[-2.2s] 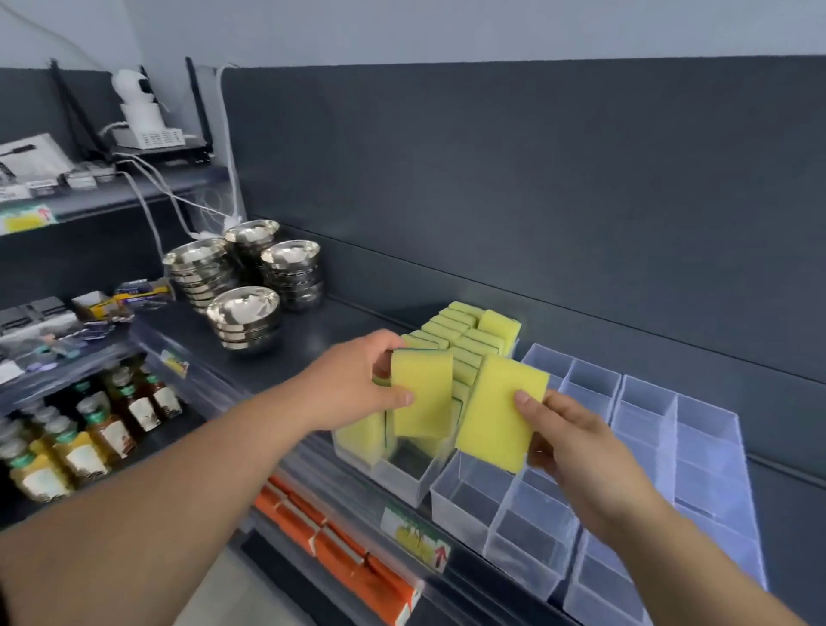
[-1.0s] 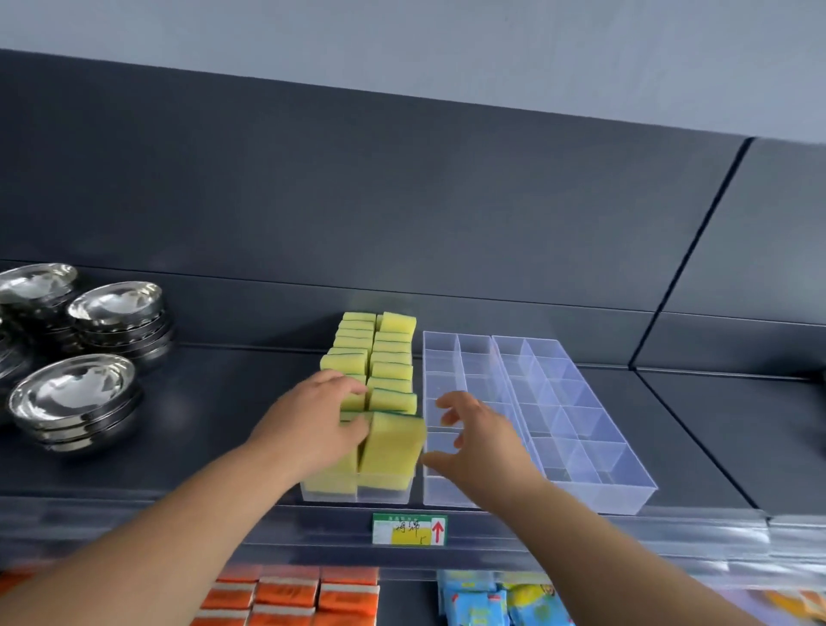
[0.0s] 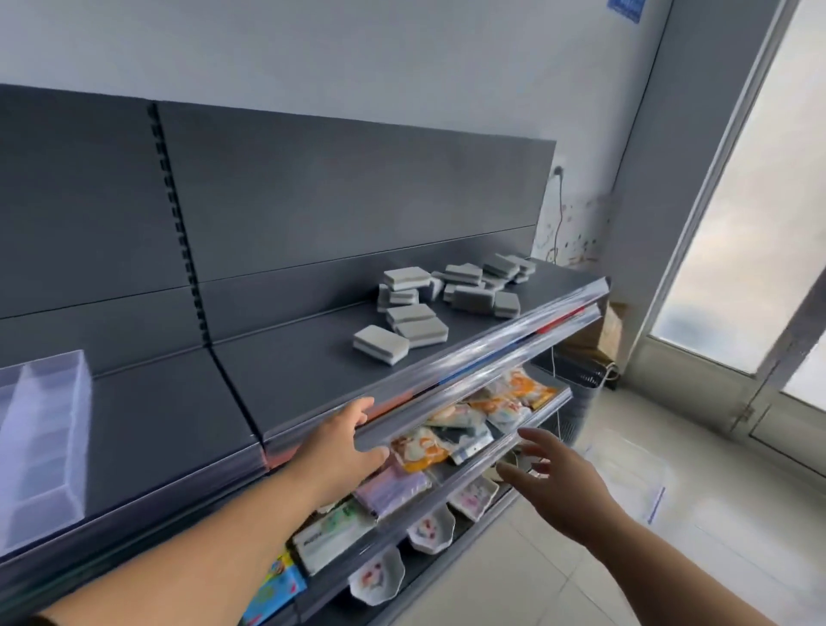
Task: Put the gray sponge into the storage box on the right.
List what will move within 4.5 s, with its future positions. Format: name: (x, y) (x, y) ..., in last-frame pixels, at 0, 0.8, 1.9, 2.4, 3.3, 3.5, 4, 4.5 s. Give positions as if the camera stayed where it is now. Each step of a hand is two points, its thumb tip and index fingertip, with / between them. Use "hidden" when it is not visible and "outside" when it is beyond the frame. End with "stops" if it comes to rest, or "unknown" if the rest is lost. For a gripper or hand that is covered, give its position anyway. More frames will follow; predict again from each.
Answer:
gray sponge: (381, 343) (390, 351) (305, 411) (52, 523) outside outside outside outside
gray sponge: (422, 332) (415, 331) (375, 372) (164, 438) outside outside outside outside
left hand: (387, 447)/(374, 397) (379, 345)/(385, 325) (292, 398)/(281, 360) outside outside outside outside outside
right hand: (493, 466)/(512, 428) (418, 333)/(412, 314) (360, 340)/(354, 342) (131, 398)/(136, 392) outside outside outside outside

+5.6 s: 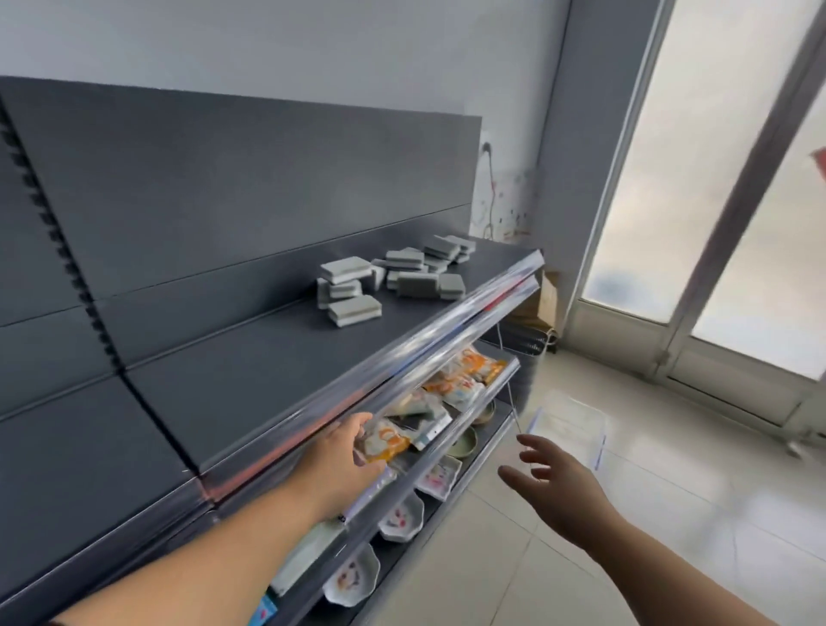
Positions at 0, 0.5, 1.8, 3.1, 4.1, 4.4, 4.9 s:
gray sponge: (346, 268) (346, 268) (359, 264) outside outside outside outside
gray sponge: (417, 284) (417, 284) (395, 260) outside outside outside outside
left hand: (385, 457)/(374, 411) (357, 320)/(345, 295) (363, 248)/(340, 247) outside outside outside outside
right hand: (497, 467)/(512, 433) (440, 328)/(453, 313) (394, 254)/(391, 245) outside outside outside outside

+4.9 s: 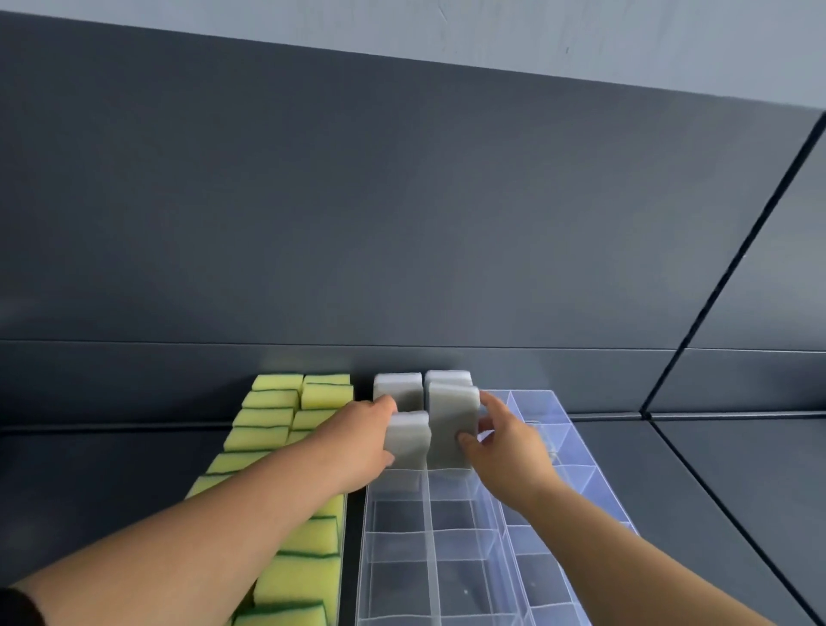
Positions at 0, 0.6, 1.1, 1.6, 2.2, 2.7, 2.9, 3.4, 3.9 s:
left hand: (396, 448)/(395, 409) (602, 495)/(573, 414) outside outside outside outside outside outside outside
right hand: (465, 429)/(469, 390) (662, 512)/(668, 463) outside outside outside outside outside outside outside

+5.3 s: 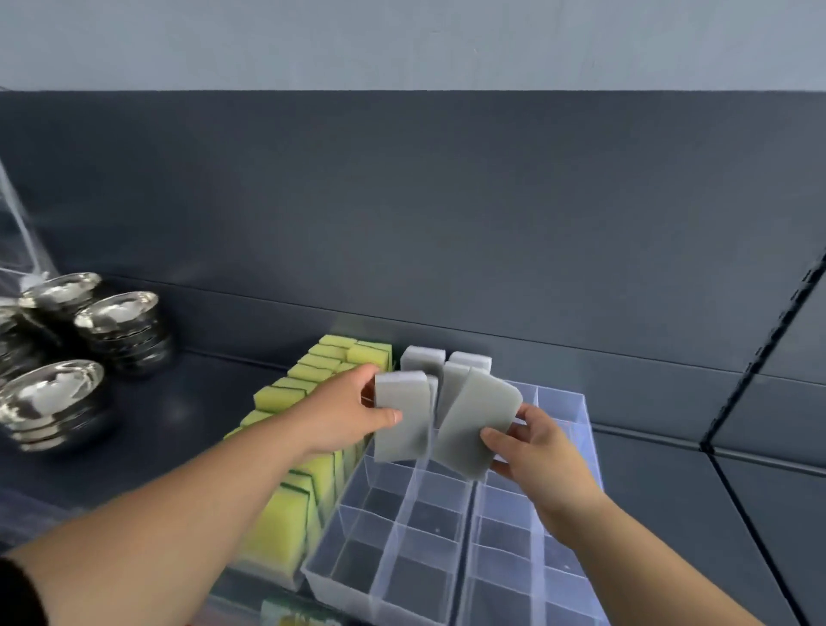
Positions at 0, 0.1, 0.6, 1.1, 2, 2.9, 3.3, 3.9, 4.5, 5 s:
gray sponge: (475, 423) (465, 424) (451, 429) (459, 426) stops
left hand: (402, 412)/(396, 387) (397, 407)/(392, 388) (394, 407)/(415, 372) (402, 409)/(409, 378) (399, 442)/(411, 391) unknown
right hand: (485, 435)/(489, 412) (475, 433)/(479, 409) (466, 438)/(472, 388) (480, 435)/(484, 388) (475, 447)/(507, 402) unknown

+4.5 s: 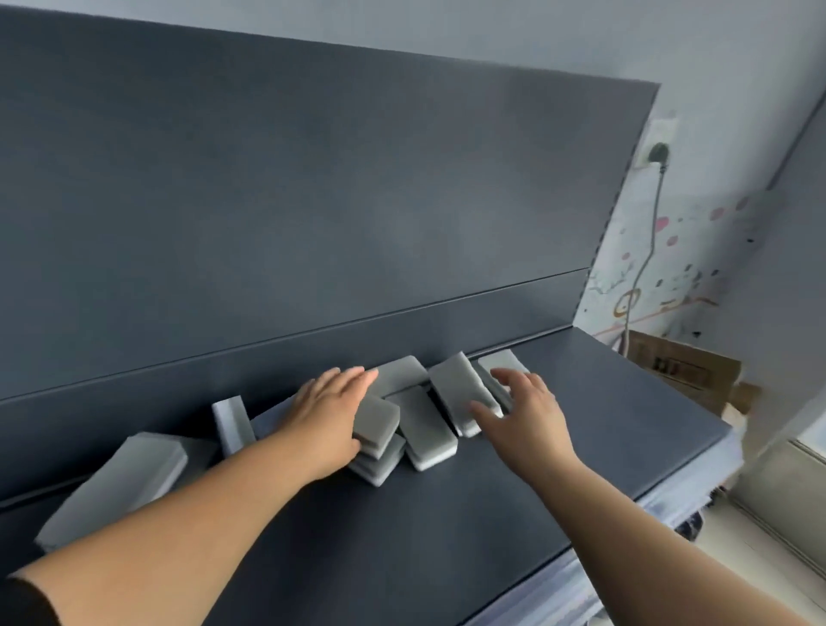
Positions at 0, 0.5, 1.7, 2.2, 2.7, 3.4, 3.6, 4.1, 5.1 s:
left hand: (362, 430)/(374, 357) (369, 423)/(357, 376) unknown
right hand: (474, 401)/(491, 369) (445, 416)/(471, 356) unknown

